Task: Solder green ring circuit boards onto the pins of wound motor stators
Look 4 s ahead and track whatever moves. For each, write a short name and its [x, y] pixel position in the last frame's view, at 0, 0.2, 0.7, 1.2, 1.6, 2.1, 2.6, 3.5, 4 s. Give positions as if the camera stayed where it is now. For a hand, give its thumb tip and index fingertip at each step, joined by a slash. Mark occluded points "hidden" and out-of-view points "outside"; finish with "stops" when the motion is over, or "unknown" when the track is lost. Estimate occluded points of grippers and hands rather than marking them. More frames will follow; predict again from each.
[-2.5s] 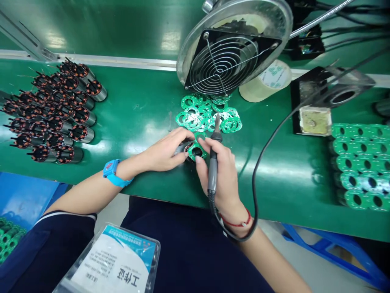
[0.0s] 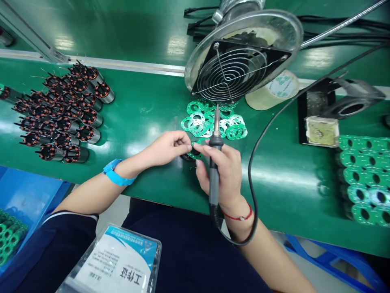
grey soldering iron: [214, 167] [212, 172] [260, 186] [216, 162] [213, 156] [209, 158] [206, 169] [249, 183] hidden
left hand: [192, 148]/[188, 150] [187, 144]/[185, 147] [186, 142]/[183, 144] [186, 141]/[182, 144] [189, 147]/[186, 144] [187, 145]/[186, 147] [188, 153]/[187, 152] [184, 141]/[181, 145] [181, 141]/[179, 144]
right hand: [196, 161]/[195, 147] [199, 160]/[197, 149] [229, 171]/[222, 161] [201, 161]/[203, 141] [193, 158]/[200, 137] [188, 159]/[198, 137] [191, 163]/[190, 147] [223, 169]/[223, 152] unknown

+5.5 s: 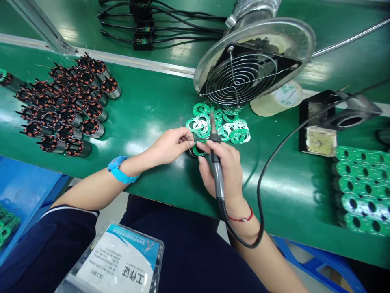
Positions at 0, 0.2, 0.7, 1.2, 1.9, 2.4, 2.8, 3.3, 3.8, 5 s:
grey soldering iron: [216, 165] [221, 169] [261, 189] [261, 191] [224, 161] [265, 190] [244, 175] [224, 161] [216, 157] [217, 158]
left hand: [193, 143]/[191, 146] [191, 142]/[190, 145] [188, 141]/[189, 144] [188, 141]/[189, 144] [188, 143]/[190, 140] [189, 141]/[185, 145] [187, 141]/[186, 145] [188, 142]/[187, 145] [192, 157]/[202, 137] [194, 155]/[198, 136]
right hand: [200, 157]/[204, 141] [206, 158]/[210, 143] [231, 174]/[229, 162] [230, 173]/[229, 162] [202, 157]/[217, 138] [233, 173]/[226, 160] unknown

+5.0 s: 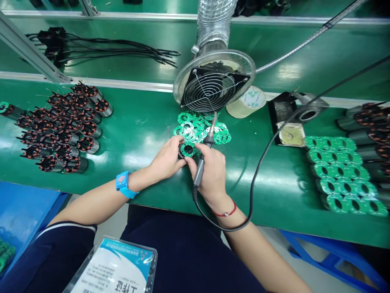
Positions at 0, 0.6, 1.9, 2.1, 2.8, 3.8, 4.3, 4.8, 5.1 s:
grey soldering iron: [202, 160] [202, 160] [212, 157] [222, 161] [213, 164] [225, 173] [243, 182] [240, 181] [239, 183]
wound motor stator: [186, 151] [184, 151] [184, 150] [173, 143] [139, 97] stops
green ring circuit board: [188, 149] [186, 149] [187, 149] [175, 141] [137, 92] stops
wound motor stator: [104, 107] [104, 107] [104, 107] [104, 107] [113, 121] [177, 156] [179, 151] stops
left hand: [184, 160]/[185, 142] [185, 158]/[190, 141] [184, 165]/[188, 139] [177, 151]/[180, 135] [124, 125]/[120, 124] [176, 165]/[182, 150] [178, 160]/[185, 144] stops
right hand: [188, 157]/[195, 144] [190, 156]/[193, 145] [196, 154]/[205, 142] [206, 154]/[216, 142] [202, 154]/[201, 145] [208, 159]/[207, 145] [219, 171]/[214, 166] stops

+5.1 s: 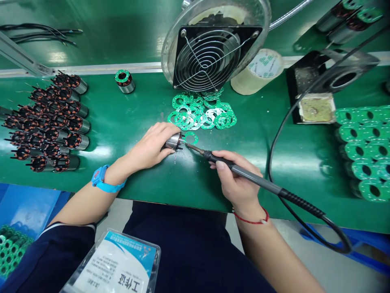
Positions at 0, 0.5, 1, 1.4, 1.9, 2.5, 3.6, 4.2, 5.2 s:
grey soldering iron: [244, 173] [228, 165] [227, 153] [208, 157] [203, 153] [208, 165] [197, 155] [199, 163] [232, 169]
wound motor stator: [173, 141] [171, 141] [176, 151] [176, 156] [177, 153] [185, 157] [176, 152] stops
green ring circuit board: [191, 139] [191, 139] [193, 142] [192, 158] [190, 151] [188, 155] [182, 150] stops
left hand: [172, 148]/[182, 135] [174, 150]/[178, 133] [180, 161]/[187, 146] [176, 161]/[186, 152] [181, 157]/[187, 147] [192, 164]/[195, 150] [168, 156]/[174, 146] [175, 145]/[173, 147] [170, 144]/[169, 146]
right hand: [216, 161]/[212, 156] [211, 156]/[209, 140] [203, 141]/[209, 128] [187, 164]/[195, 141] [188, 157]/[188, 138] [196, 163]/[198, 144] [183, 158]/[179, 140] [184, 157]/[178, 145] [208, 159]/[210, 138]

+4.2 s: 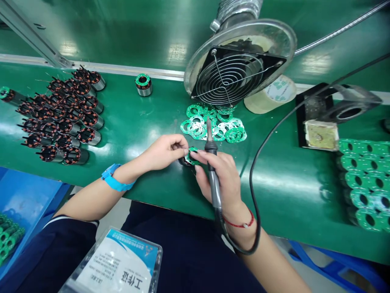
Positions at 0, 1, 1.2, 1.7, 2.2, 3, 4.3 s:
grey soldering iron: [213, 173] [246, 183] [210, 169] [224, 162] [209, 169] hidden [215, 161]
wound motor stator: [189, 159] [190, 158] [190, 158] [194, 154] [191, 157] [189, 158] [196, 154]
green ring circuit board: [193, 156] [194, 156] [194, 156] [201, 153] [194, 156] [193, 156] [199, 152]
left hand: [188, 152]/[185, 154] [182, 150]/[181, 152] [181, 151]/[180, 152] [187, 160]/[183, 159] [188, 152]/[187, 154] [182, 150]/[182, 152] [185, 152]/[184, 148]
right hand: [196, 165]/[194, 153] [221, 171]/[227, 151] [197, 167]/[195, 147] [199, 163]/[212, 139] [192, 166]/[193, 149] unknown

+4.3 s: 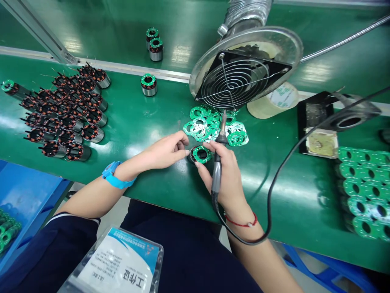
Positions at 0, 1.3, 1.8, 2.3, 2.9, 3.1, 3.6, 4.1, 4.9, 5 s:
grey soldering iron: [218, 163] [230, 179] [243, 189] [258, 201] [229, 171] [256, 186] [257, 200] [240, 182] [213, 165] [214, 164]
wound motor stator: [199, 155] [195, 158] [196, 157] [196, 157] [189, 158] [189, 158] [189, 159] stops
green ring circuit board: [202, 154] [199, 155] [199, 155] [199, 155] [193, 157] stops
left hand: [188, 153]/[187, 149] [191, 147]/[187, 151] [189, 148]/[185, 151] [187, 148]/[185, 152] [186, 146]/[185, 145] [189, 145]/[186, 148] [185, 147]/[185, 149] [185, 148]/[184, 149] [188, 175]/[192, 153] [190, 173]/[193, 154]
right hand: [196, 163]/[206, 142] [212, 167]/[221, 147] unknown

